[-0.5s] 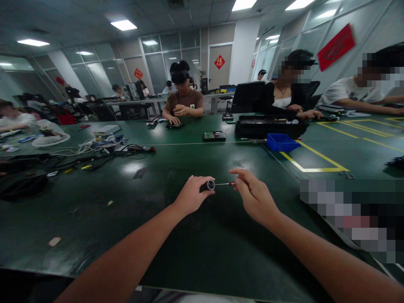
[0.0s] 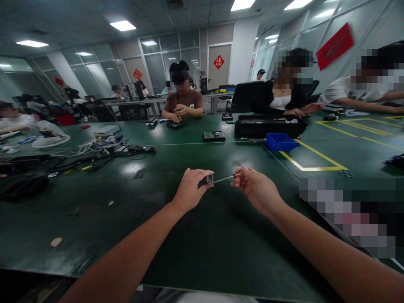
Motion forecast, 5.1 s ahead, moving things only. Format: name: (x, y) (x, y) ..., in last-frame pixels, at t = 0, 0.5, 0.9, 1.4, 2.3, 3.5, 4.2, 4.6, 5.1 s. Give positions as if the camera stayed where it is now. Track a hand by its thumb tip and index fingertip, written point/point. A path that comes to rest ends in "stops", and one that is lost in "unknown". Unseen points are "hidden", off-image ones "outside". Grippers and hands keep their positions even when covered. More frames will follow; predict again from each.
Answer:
small red-handled screwdriver: (233, 176) (231, 176) (231, 177) (230, 177) (228, 184) (232, 177) (232, 179) stops
right hand: (241, 167)/(236, 172) (239, 170)/(233, 173) (237, 172)/(232, 173) (235, 172)/(231, 175) (232, 178)/(226, 181) (241, 168)/(235, 173) (236, 174)/(233, 177) (234, 175)/(230, 177) (233, 176)/(230, 178)

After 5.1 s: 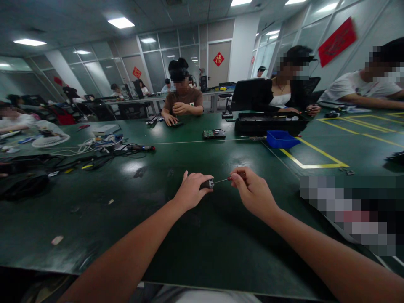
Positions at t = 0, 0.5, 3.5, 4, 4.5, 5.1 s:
black cylindrical device with silver rim: (206, 184) (201, 176) hidden hidden (26, 214) (154, 174)
left hand: (211, 190)/(214, 179) (207, 180)/(206, 170) unknown

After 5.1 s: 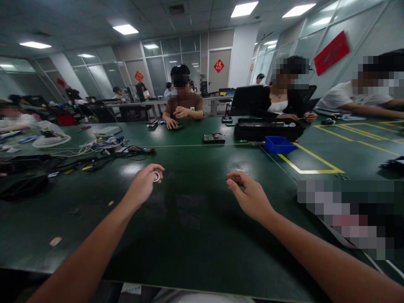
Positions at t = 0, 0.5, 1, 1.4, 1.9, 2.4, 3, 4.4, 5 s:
black cylindrical device with silver rim: (155, 176) (213, 186) (207, 184) stops
left hand: (157, 174)/(163, 171) (214, 189)/(221, 184) (211, 188)/(215, 179) (212, 188)/(215, 178) (213, 188)/(216, 178) (213, 188)/(216, 178) (216, 190)/(218, 179) (215, 189)/(217, 178) (213, 188)/(216, 177)
right hand: (229, 181)/(227, 177) (228, 182)/(227, 186) (232, 179)/(230, 176) (233, 178)/(231, 176) (234, 178)/(232, 177) (235, 178)/(232, 176) (236, 177)/(233, 181) (236, 177)/(233, 176) (233, 179)/(231, 178)

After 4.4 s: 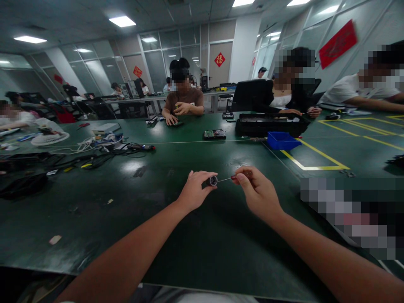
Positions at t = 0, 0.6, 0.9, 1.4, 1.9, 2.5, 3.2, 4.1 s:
black cylindrical device with silver rim: (210, 182) (208, 180) (209, 182) (209, 182) (209, 184) (209, 183) (206, 177) (221, 192)
small round metal insert: (213, 180) (212, 180) (214, 181) (213, 181) (214, 183) (217, 183) (223, 192) hidden
left hand: (215, 186)/(218, 175) (214, 185)/(217, 175) (215, 187)/(217, 175) (214, 187)/(217, 175) (215, 189)/(218, 176) (214, 189)/(216, 177) (211, 182)/(211, 170) (226, 196)/(223, 190)

